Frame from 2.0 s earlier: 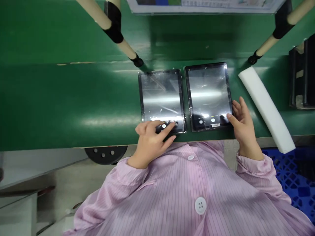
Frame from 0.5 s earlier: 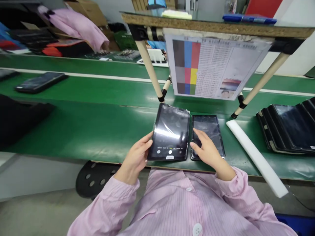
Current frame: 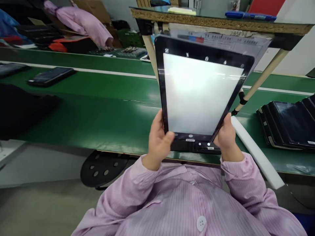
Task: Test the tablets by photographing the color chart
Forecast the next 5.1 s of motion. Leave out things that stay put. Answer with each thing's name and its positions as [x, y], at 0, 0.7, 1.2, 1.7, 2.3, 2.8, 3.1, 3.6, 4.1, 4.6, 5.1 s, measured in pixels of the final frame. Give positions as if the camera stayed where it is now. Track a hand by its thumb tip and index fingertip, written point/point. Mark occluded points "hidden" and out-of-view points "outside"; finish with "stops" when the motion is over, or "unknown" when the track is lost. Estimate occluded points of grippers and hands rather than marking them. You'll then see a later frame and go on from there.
black tablet with protective film: [199, 92] [204, 89] [201, 94] [193, 115] [173, 126] stops
black tablet with protective film: [208, 147] [208, 147] [208, 147] [208, 147] [208, 147] [208, 129] [210, 131] [219, 102] [211, 90] [210, 89] [206, 89]
left hand: [173, 132]/[163, 109] [197, 142]/[165, 111] [169, 128]/[165, 110] [169, 129]/[167, 119] [158, 130]/[158, 125] [202, 141]/[196, 129] [202, 140]/[195, 128] [201, 138]/[177, 110] [201, 137]/[170, 109] [201, 141]/[167, 112] [199, 142]/[165, 113]
right hand: [227, 112]/[206, 104] [229, 113]/[211, 99] [228, 115]/[213, 102] [220, 110]/[221, 84] unknown

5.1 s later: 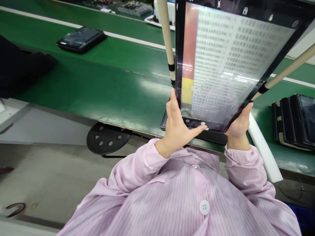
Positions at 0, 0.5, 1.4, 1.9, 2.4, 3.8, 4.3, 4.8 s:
black tablet with protective film: [231, 62] [210, 78] [214, 120] [214, 118] [214, 118] [219, 121] [184, 108] [184, 114]
left hand: [208, 127]/[174, 88] [170, 100]/[172, 88] [199, 112]/[198, 109] [176, 115]/[179, 110] [179, 117]/[182, 113] [210, 123]/[207, 109] [173, 110]/[164, 94] [173, 110]/[171, 105]

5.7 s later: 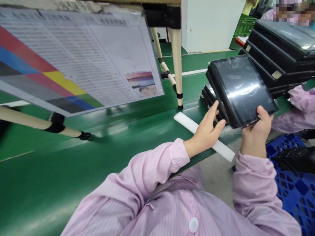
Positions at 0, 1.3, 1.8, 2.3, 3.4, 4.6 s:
black tablet with protective film: [243, 90] hidden hidden [218, 94] stops
black tablet with protective film: hidden hidden hidden [93, 181] [135, 154] [134, 152]
white foam strip: [203, 135] hidden [203, 128] [186, 131] [175, 135] [191, 142]

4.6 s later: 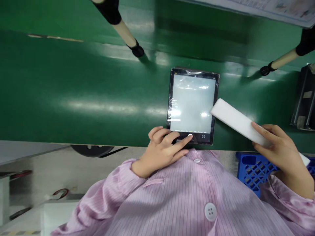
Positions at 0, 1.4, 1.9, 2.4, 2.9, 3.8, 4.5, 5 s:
black tablet with protective film: [193, 107] [193, 107] [193, 107] [194, 108] [197, 111] hidden hidden [217, 103]
white foam strip: [256, 132] [255, 114] [293, 172] stops
left hand: [188, 150]/[193, 140] [179, 147]/[162, 113] [172, 139]/[161, 110] [173, 133]/[167, 107] unknown
right hand: [255, 140]/[251, 123] [252, 123]/[262, 107] [213, 124]/[230, 101] [208, 121]/[219, 99] [223, 106]/[223, 92] unknown

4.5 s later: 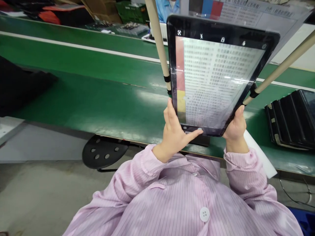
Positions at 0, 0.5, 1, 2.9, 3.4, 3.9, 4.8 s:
black tablet with protective film: [216, 79] [204, 98] [217, 107] [194, 125] [222, 121] [250, 122] [312, 124]
left hand: [203, 133]/[172, 97] [176, 110]/[174, 99] [188, 114]/[187, 105] unknown
right hand: [243, 101]/[221, 88] [248, 111]/[244, 78] [241, 108]/[258, 83] [207, 119]/[209, 116] [245, 123]/[249, 113] [290, 146]/[284, 135] outside

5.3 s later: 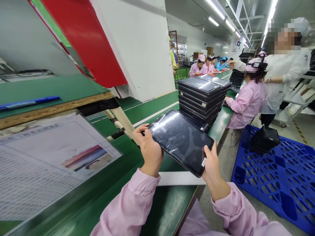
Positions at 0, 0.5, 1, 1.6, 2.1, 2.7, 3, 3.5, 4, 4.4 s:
black tablet with protective film: [180, 140] [178, 143] [179, 140] [187, 119] stops
left hand: [145, 130]/[145, 130] [136, 131]/[144, 129] [139, 136]/[139, 125] [128, 187]/[132, 183] [132, 188]/[137, 185] [134, 190]/[138, 188] stops
right hand: [205, 145]/[213, 139] [203, 145]/[214, 139] [204, 141]/[212, 134] [200, 117]/[206, 115] [200, 121]/[209, 115] [182, 129]/[176, 121] [181, 128]/[178, 121] [181, 127]/[181, 121] [182, 129]/[184, 121] [182, 129]/[184, 120]

